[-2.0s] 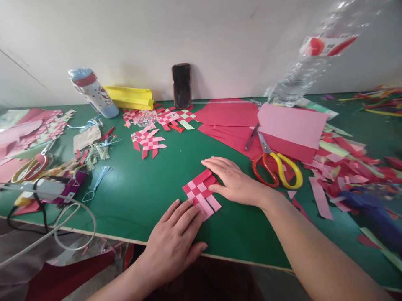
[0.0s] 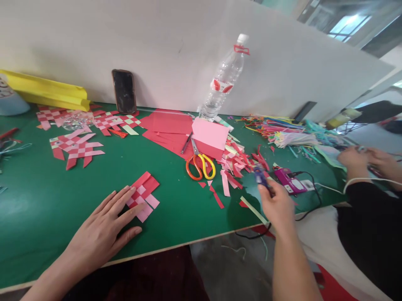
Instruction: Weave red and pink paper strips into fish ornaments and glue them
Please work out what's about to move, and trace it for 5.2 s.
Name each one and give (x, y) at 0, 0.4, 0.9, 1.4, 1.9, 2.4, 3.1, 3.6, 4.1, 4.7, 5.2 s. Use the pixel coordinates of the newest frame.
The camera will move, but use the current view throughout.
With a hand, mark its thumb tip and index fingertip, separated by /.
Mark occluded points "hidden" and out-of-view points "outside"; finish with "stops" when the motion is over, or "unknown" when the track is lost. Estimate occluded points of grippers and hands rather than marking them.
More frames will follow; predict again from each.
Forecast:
blue hot glue gun: (262, 178) (269, 182) (242, 185) (237, 187) (233, 190) (211, 201) (220, 203) (237, 202) (217, 208) (228, 204) (221, 203)
left hand: (137, 225)/(145, 203) (137, 226)/(144, 203) (137, 225)/(144, 203) (137, 226)/(143, 204) (148, 218)/(154, 202) (211, 194)/(210, 197) (209, 194)/(211, 199) (211, 194)/(213, 197) (200, 185)/(207, 194) (213, 195)/(213, 201) (217, 193)/(212, 201)
right hand: (258, 183)/(262, 183) (270, 185)/(262, 186) (243, 201)/(234, 190) (239, 202)/(233, 188) (236, 205)/(229, 193) (219, 218)/(217, 201) (227, 221)/(226, 204) (237, 220)/(231, 210) (225, 226)/(223, 208) (228, 221)/(223, 211) (223, 220)/(220, 205)

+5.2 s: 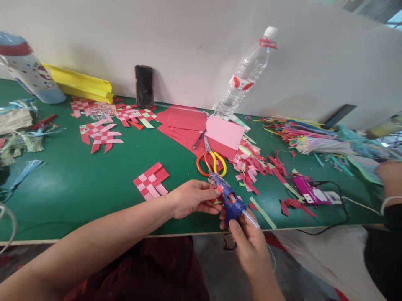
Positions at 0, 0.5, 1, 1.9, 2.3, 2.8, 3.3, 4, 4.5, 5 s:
blue hot glue gun: (231, 201) (253, 202) (278, 203) (314, 210) (324, 213) (270, 193) (244, 198) (231, 195) stops
pale green paper strip: (263, 212) (263, 212) (263, 212) (263, 212) (270, 220) (228, 192) (224, 187) (197, 148) (176, 133) (174, 129)
pink paper strip: (237, 199) (237, 199) (237, 199) hidden hidden hidden hidden (195, 169) (183, 151) (180, 148)
red paper strip: (226, 196) (226, 196) (226, 196) (226, 196) (226, 196) (226, 196) (226, 196) (226, 196) (226, 196) (217, 194)
left hand: (227, 190)/(221, 198) (222, 188)/(214, 193) (228, 201)/(231, 206) (240, 200)/(241, 198) (251, 207)/(256, 208) (212, 185)/(215, 187) (206, 185)/(213, 185) (193, 158)/(188, 162) (181, 144)/(175, 151) (178, 143)/(173, 148)

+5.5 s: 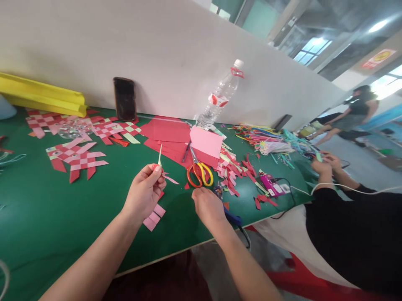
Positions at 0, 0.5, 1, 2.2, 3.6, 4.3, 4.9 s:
pale green paper strip: (160, 156) (148, 164) (151, 165) (160, 171) (156, 176) (155, 176) hidden
pink paper strip: (170, 179) (160, 187) (164, 188) (165, 174) hidden hidden hidden
left hand: (163, 166)/(158, 170) (154, 173)/(150, 178) (157, 174)/(152, 181) (164, 180)/(159, 184) (165, 181)/(166, 179) (160, 177)/(160, 175) (153, 175)/(158, 173)
right hand: (196, 195)/(194, 198) (190, 185)/(187, 183) (197, 189)/(194, 192) (167, 183)/(163, 185) (167, 181)/(161, 174) (164, 178)/(158, 169) (151, 188)/(148, 179)

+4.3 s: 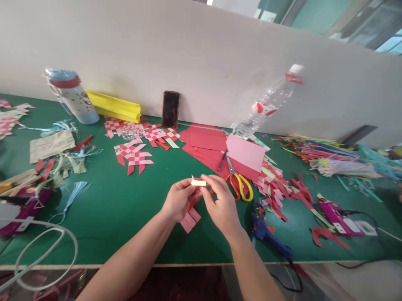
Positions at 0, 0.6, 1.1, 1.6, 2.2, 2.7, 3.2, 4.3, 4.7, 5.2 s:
bunch of red paper offcuts: (325, 235) (325, 235) (325, 235) (325, 235) (319, 235) (294, 206) (278, 187) hidden hidden hidden
left hand: (201, 184)/(200, 182) (193, 181)/(197, 179) (194, 183)/(196, 178) (202, 186)/(208, 180) (206, 191)/(207, 188) (208, 192)/(207, 191) (209, 191)/(206, 190) (182, 196)/(186, 196) (150, 213)/(156, 211) (145, 216)/(149, 214)
right hand: (204, 186)/(199, 176) (191, 193)/(188, 184) (192, 191)/(188, 184) (249, 192)/(244, 188) (319, 228)/(325, 225) (286, 200)/(289, 196) (270, 183)/(273, 180) (203, 193)/(200, 188) (208, 191)/(204, 190) (282, 188)/(274, 183)

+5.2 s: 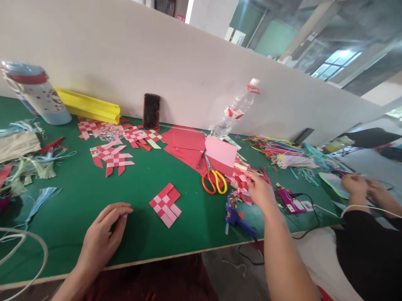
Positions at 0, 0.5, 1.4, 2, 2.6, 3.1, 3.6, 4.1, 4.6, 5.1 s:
red and pink woven paper piece: (165, 204) (165, 204) (165, 204) (162, 200) (160, 199) (160, 199) (161, 201) (146, 224) stops
blue hot glue gun: (234, 216) (234, 216) (215, 208) (210, 205) stops
left hand: (125, 214)/(130, 212) (132, 218)/(137, 214) (158, 232)/(164, 212) (161, 239)/(165, 213) (157, 239)/(163, 215) (157, 238)/(163, 213) (158, 239)/(161, 210) (140, 271)/(145, 233) (149, 277)/(160, 230) (148, 274)/(160, 231)
right hand: (249, 179)/(243, 175) (243, 220)/(241, 206) (220, 215)/(217, 198) (177, 222)/(165, 213) (172, 221)/(165, 216) (172, 230)/(164, 221) (175, 229)/(167, 218) (174, 233)/(165, 227) (165, 227)/(159, 222) (161, 218)/(160, 215)

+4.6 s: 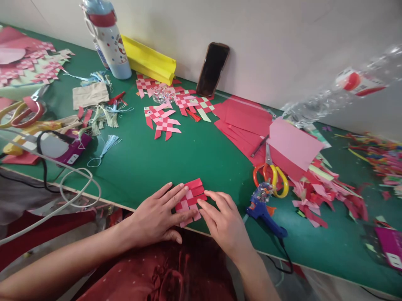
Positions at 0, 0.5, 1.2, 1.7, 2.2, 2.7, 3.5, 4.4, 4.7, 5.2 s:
blue hot glue gun: (260, 207) (260, 207) (260, 207) (260, 207) (260, 207) (260, 207) (260, 207) (291, 220) (272, 219) (220, 200)
left hand: (181, 243)/(198, 209) (180, 239)/(198, 209) (182, 237)/(197, 212) (181, 236)/(196, 211) (182, 234)/(197, 212) (184, 193)/(189, 191) (180, 187)/(185, 189) stops
right hand: (204, 208)/(198, 201) (201, 198)/(200, 195) (197, 180)/(197, 180) (198, 179)/(197, 182) (200, 179)/(198, 184) (200, 181)/(197, 178) (235, 211)/(230, 205) (280, 225)/(294, 208) (264, 226)/(252, 215) (219, 207)/(215, 197)

